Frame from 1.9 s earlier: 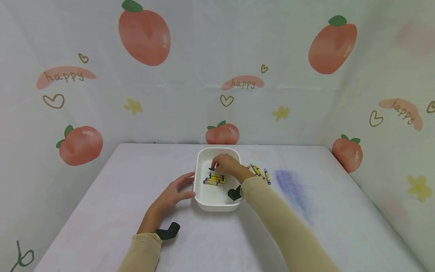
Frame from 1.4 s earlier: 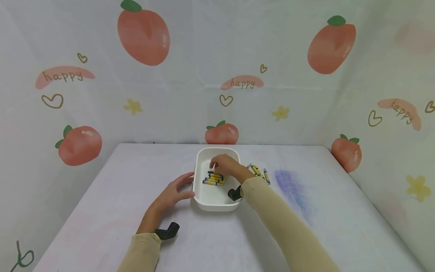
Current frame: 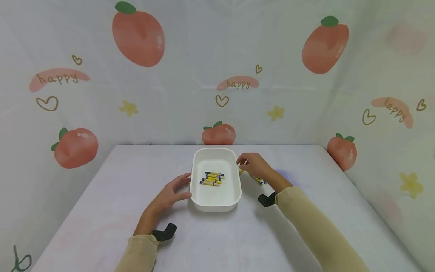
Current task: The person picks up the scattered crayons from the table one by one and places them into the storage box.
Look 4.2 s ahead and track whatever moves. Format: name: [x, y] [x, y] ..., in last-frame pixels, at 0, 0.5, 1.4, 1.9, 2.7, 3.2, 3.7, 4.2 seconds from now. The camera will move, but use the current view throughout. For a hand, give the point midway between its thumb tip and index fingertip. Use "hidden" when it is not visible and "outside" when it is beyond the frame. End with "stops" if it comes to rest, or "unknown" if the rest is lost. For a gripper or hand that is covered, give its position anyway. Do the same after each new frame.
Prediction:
lime crayon with yellow wrapper: [258, 180] [258, 180] [255, 177] [257, 174] [252, 172] [243, 171] [230, 167] [219, 172]
right hand: [237, 167] [248, 173] [252, 177] [254, 177] [247, 171] [238, 170] [225, 167] [215, 173]

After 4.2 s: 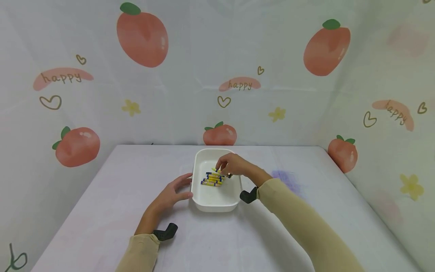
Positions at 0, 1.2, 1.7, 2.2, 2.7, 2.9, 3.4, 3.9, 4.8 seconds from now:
lime crayon with yellow wrapper: [221, 172] [212, 181] [206, 199] stops
right hand: [216, 173] [207, 182] [211, 177] [226, 166] [241, 159] [245, 160] [255, 166] [261, 171] [263, 175]

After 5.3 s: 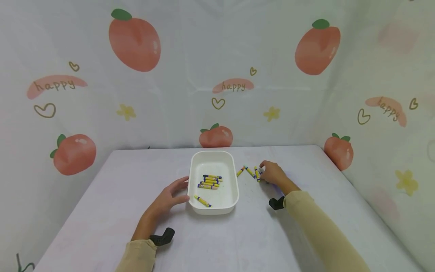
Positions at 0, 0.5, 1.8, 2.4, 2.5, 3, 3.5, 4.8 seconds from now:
gray crayon with yellow wrapper: [262, 174] [259, 171] [234, 167] [224, 174] [223, 175] [216, 182] [212, 187] [211, 193]
right hand: [260, 173] [256, 169] [229, 166] [219, 173] [217, 174] [210, 181] [205, 187] [229, 168]

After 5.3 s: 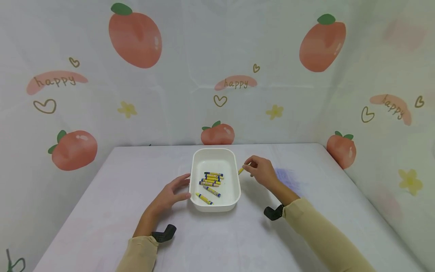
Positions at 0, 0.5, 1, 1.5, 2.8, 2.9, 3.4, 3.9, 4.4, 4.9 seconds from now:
yellow crayon with yellow wrapper: [258, 170] [258, 170] [258, 170] [259, 172] [256, 166] [255, 165] [247, 163] [243, 162] [233, 164] [224, 172]
right hand: [242, 167] [253, 166] [255, 167] [257, 169] [253, 164] [252, 163] [245, 161] [240, 158] [229, 158] [218, 168]

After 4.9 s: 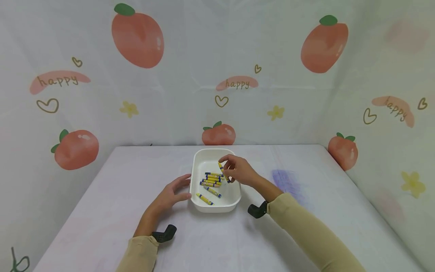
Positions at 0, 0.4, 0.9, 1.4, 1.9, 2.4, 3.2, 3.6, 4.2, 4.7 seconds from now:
yellow crayon with yellow wrapper: [224, 172] [219, 176] [214, 186] [210, 195] stops
right hand: [218, 168] [213, 173] [207, 184] [206, 183] [215, 172] [227, 163] [243, 160] [246, 163] [249, 168] [251, 168]

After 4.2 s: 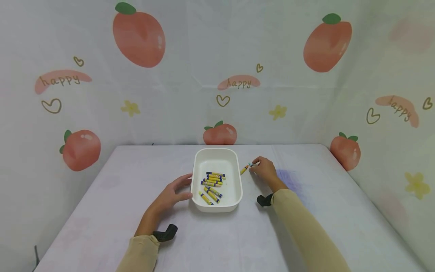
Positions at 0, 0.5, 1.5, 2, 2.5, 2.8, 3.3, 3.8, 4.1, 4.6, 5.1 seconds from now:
teal crayon with yellow wrapper: [254, 167] [255, 166] [245, 154] [236, 154] [228, 155] [223, 158] [220, 161] [218, 166] [218, 172] stops
right hand: [250, 167] [252, 168] [240, 151] [230, 151] [220, 153] [216, 155] [213, 160] [212, 163] [214, 159] [228, 152] [237, 155]

